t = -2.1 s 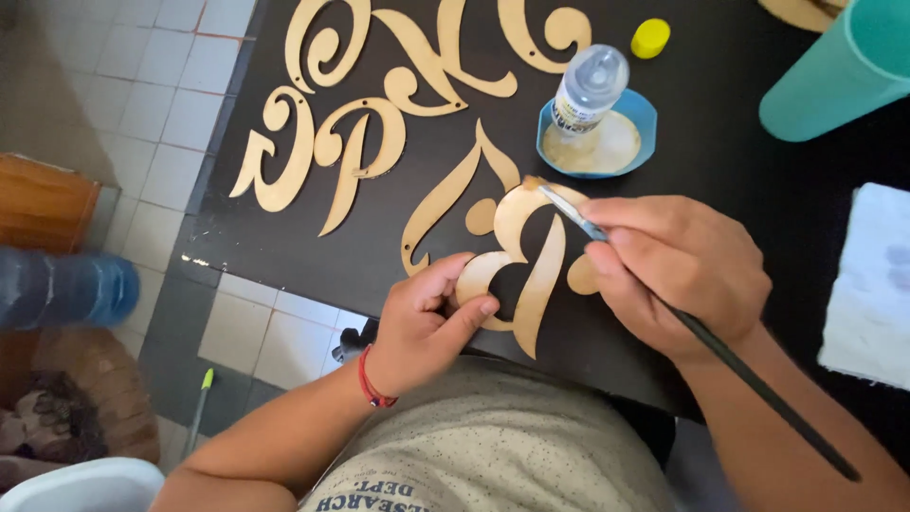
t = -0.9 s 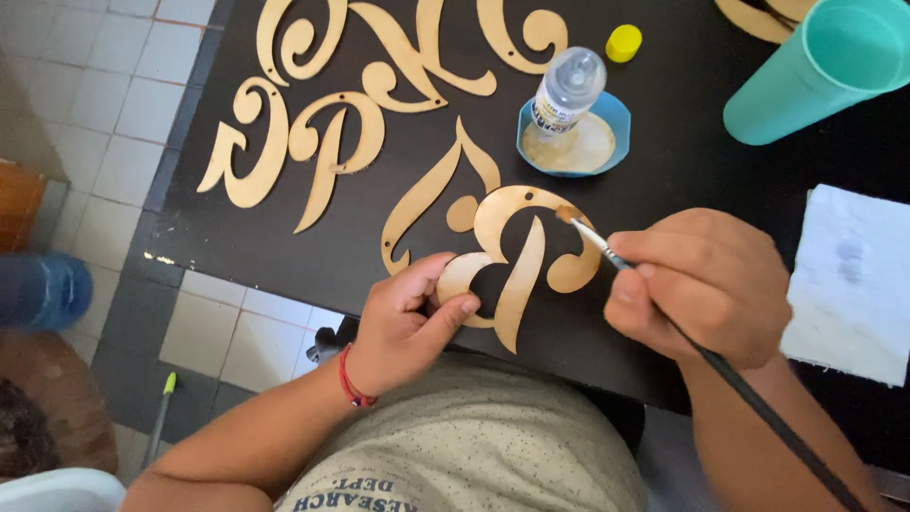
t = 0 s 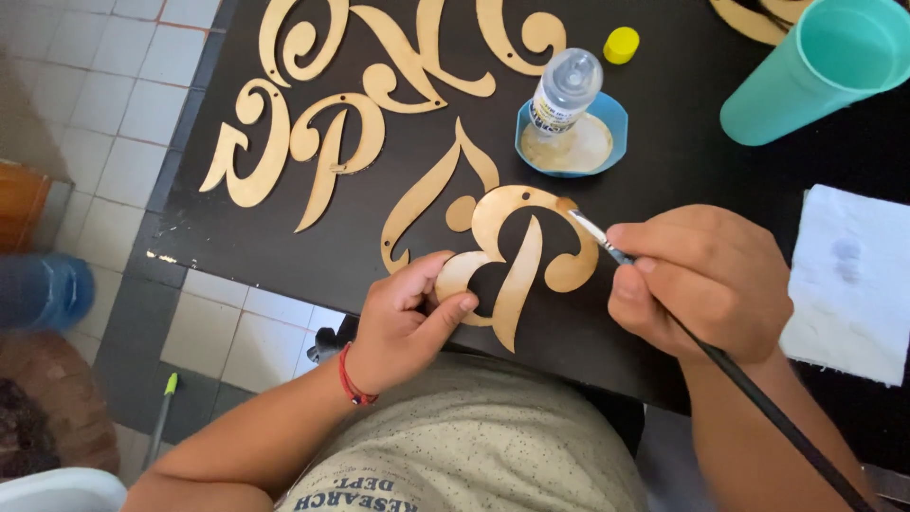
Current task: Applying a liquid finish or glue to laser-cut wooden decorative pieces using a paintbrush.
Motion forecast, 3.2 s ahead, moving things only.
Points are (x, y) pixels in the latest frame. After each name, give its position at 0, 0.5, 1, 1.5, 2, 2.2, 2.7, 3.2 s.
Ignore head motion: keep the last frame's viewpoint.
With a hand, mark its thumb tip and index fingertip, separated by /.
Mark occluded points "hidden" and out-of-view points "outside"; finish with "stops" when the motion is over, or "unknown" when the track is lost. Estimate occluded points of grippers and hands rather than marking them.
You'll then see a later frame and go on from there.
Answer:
black-handled paintbrush: (705, 348) (737, 333) (760, 309) (752, 295) (780, 283) (766, 274) (744, 303) (661, 352)
left hand: (470, 296)/(469, 281) (465, 287)/(471, 255) (463, 278)/(469, 251) (466, 279)/(475, 253) (468, 282)/(476, 254) (469, 288)/(478, 260) stops
right hand: (616, 273)/(640, 271) (663, 282)/(682, 284) (702, 290)/(668, 267) (672, 266)/(646, 243) (713, 258)/(676, 261) (688, 256)/(659, 240) (699, 285)/(671, 262) (585, 295)/(587, 270)

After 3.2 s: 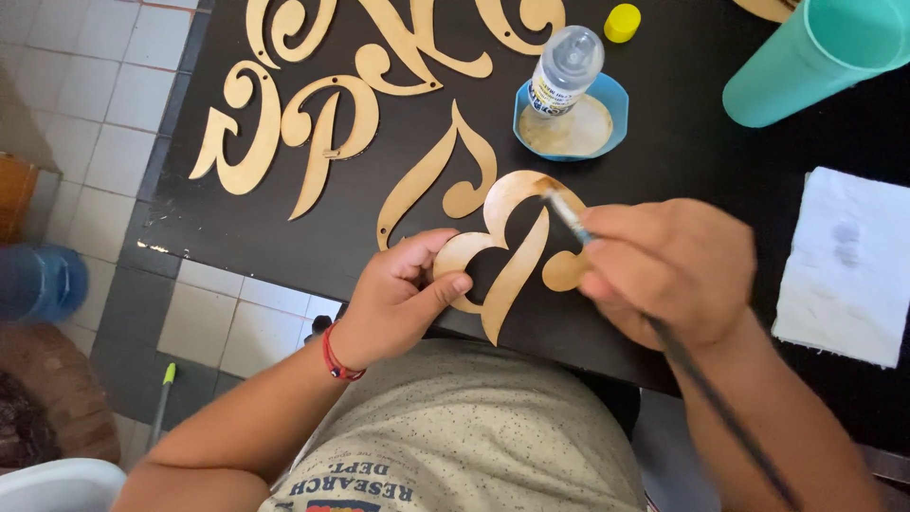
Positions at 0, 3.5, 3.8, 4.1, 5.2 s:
wooden cursive letter B: (518, 253) (531, 277) (537, 275) (536, 269) (513, 235)
black-handled paintbrush: (665, 338) outside (778, 104) (725, 76) (671, 273)
left hand: (465, 278)/(474, 250) (502, 276)/(477, 235) (497, 264)/(479, 259) (483, 262)/(478, 248) (464, 235)/(476, 229)
right hand: (589, 282)/(590, 256) outside (711, 100)/(708, 84) (643, 95)/(642, 101) (592, 216)/(595, 212)

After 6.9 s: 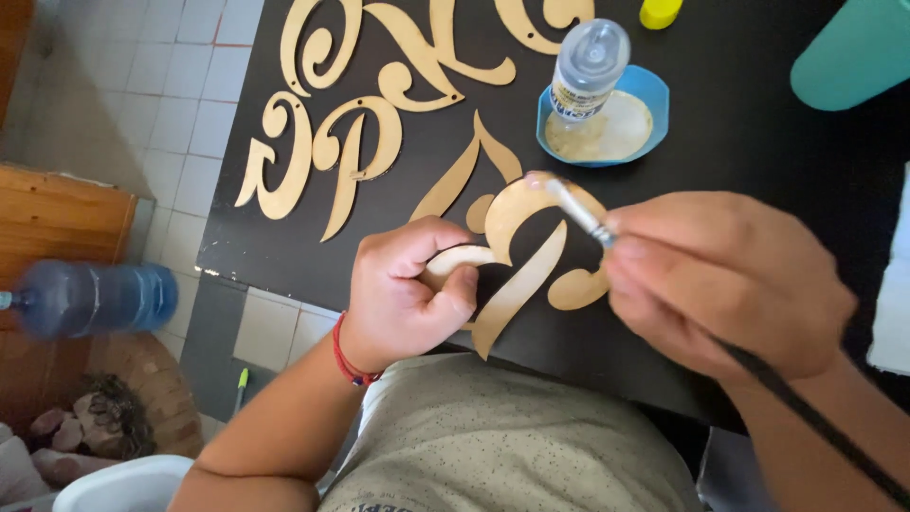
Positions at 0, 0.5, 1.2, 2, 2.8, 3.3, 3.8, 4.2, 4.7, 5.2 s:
wooden cursive letter B: (520, 262) (515, 259) (508, 256) (473, 227) (467, 225) (478, 225) stops
black-handled paintbrush: (718, 341) (773, 366) (789, 349) (774, 339) (710, 355) (720, 385) (743, 372) (736, 390) (755, 362) (774, 349)
left hand: (463, 265)/(470, 266) (455, 259)/(459, 261) (452, 256)/(450, 258) (413, 228)/(417, 234) (410, 229)/(419, 231) (417, 229)/(428, 229) stops
right hand: (613, 270)/(622, 255) (669, 305)/(695, 290) (680, 256)/(694, 263) (691, 316)/(679, 277) (563, 295)/(581, 273) (574, 319)/(587, 314) (593, 308)/(611, 298) (583, 318)/(599, 304) (601, 307)/(613, 310) (642, 282)/(660, 288)

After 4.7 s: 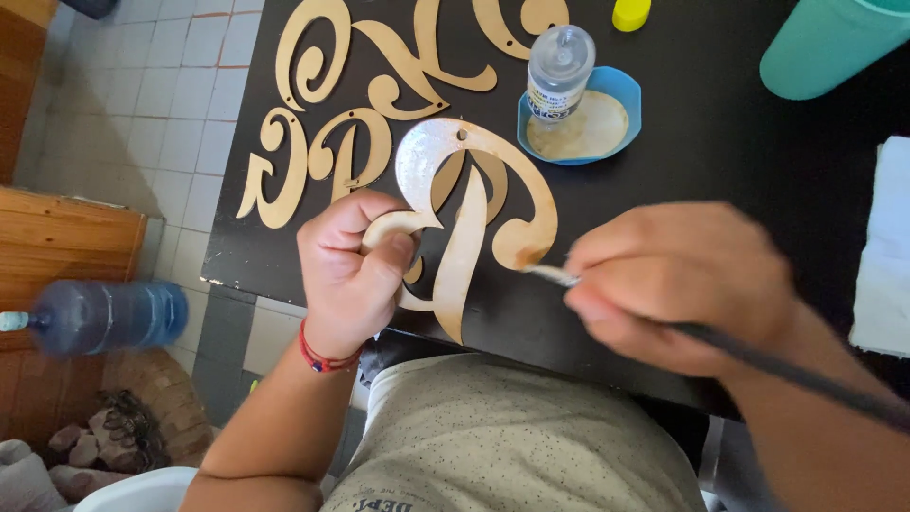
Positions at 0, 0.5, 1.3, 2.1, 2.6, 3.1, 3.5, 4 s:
wooden cursive letter B: (459, 226) (458, 226) (495, 258) (511, 261) (515, 265) (519, 266) (523, 271) (525, 275)
black-handled paintbrush: (714, 338) (728, 325) (730, 333) (670, 393) (720, 353) (717, 365) (711, 364) (701, 354)
left hand: (403, 231)/(414, 233) (404, 231)/(413, 236) (439, 264)/(448, 270) (439, 263)/(452, 276) (444, 267)/(459, 277) (450, 265)/(466, 276) (456, 269)/(477, 277) (460, 271)/(475, 283)
right hand: (571, 294)/(584, 297) (606, 268)/(624, 273) (620, 262)/(635, 242) (545, 328)/(558, 314) (628, 303)/(639, 277) (626, 319)/(645, 314) (626, 318)/(654, 313) (601, 295)/(613, 284)

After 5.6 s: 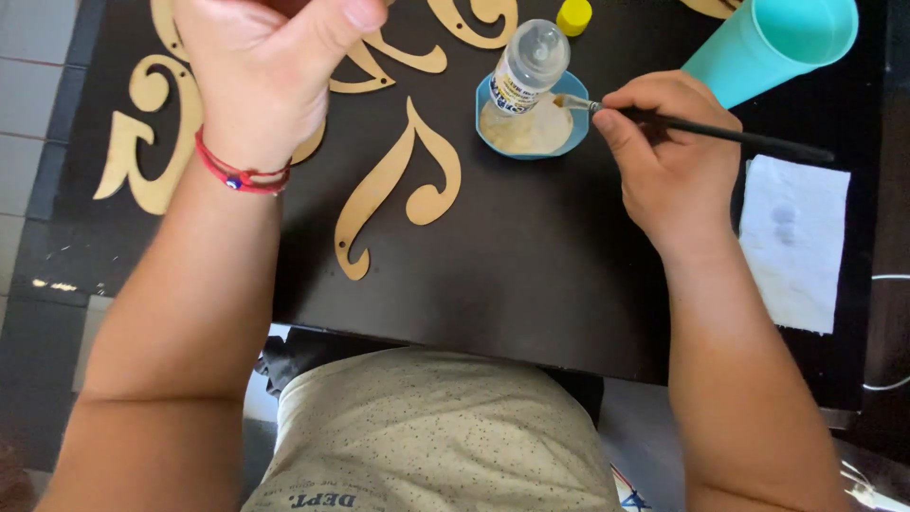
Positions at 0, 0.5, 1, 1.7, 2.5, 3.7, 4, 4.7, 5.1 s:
wooden cursive letter B: hidden hidden outside (417, 23) (408, 24) (448, 50) (461, 57) (474, 68) (460, 69)
black-handled paintbrush: (692, 127) (680, 118) (737, 93) (664, 183) (669, 194) (754, 179) (717, 211) (696, 235) (724, 224)
right hand: (599, 105)/(609, 106) (595, 111)/(596, 105) (710, 79)/(717, 94) (630, 195)/(658, 173) (629, 192)/(658, 178) (748, 186)/(776, 176) (675, 197)/(692, 185) (634, 206)/(654, 201) (668, 180)/(673, 191)

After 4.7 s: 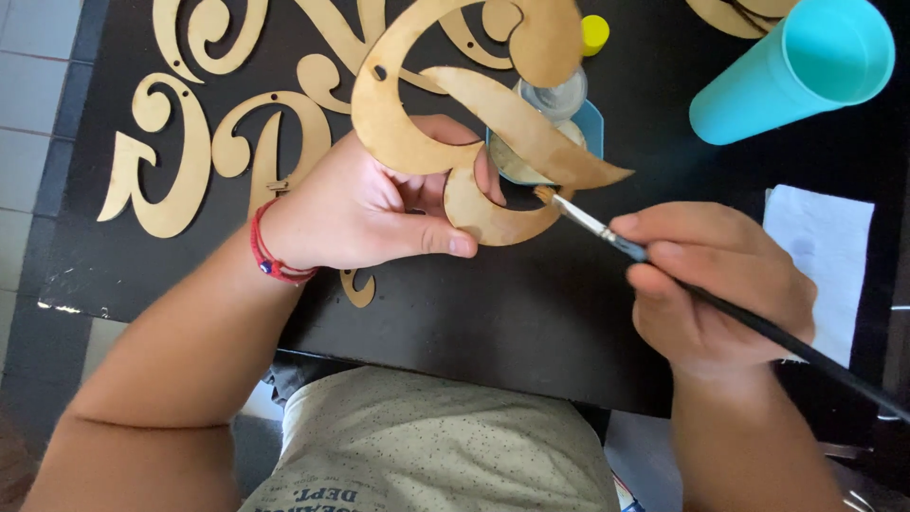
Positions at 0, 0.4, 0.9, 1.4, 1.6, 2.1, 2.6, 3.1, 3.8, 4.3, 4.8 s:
wooden cursive letter B: (483, 117) (469, 117) (463, 110) (455, 111) (465, 126) (484, 118) (496, 141) (503, 161) (505, 153) (505, 156) (509, 166)
black-handled paintbrush: (714, 299) (744, 286) (761, 257) (810, 247) (733, 301) (759, 264) (656, 325) (670, 322) (679, 339) (698, 323) (680, 347)
left hand: (470, 251)/(490, 190) (468, 257)/(483, 192) (466, 252)/(478, 186) (460, 254)/(468, 186) (469, 261)/(480, 199) (412, 216)/(462, 187) (383, 175)/(460, 201) (390, 180)/(460, 222) (387, 161)/(451, 201) (389, 161)/(450, 205) (411, 175)/(463, 215)
right hand: (649, 264)/(670, 257) (686, 238)/(689, 242) (714, 222)/(730, 224) (776, 227)/(785, 228) (677, 251)/(692, 247) (735, 281)/(757, 247) (604, 310)/(619, 297) (621, 294)/(637, 290) (608, 310)/(620, 304) (640, 297)/(656, 288) (607, 318)/(622, 306)

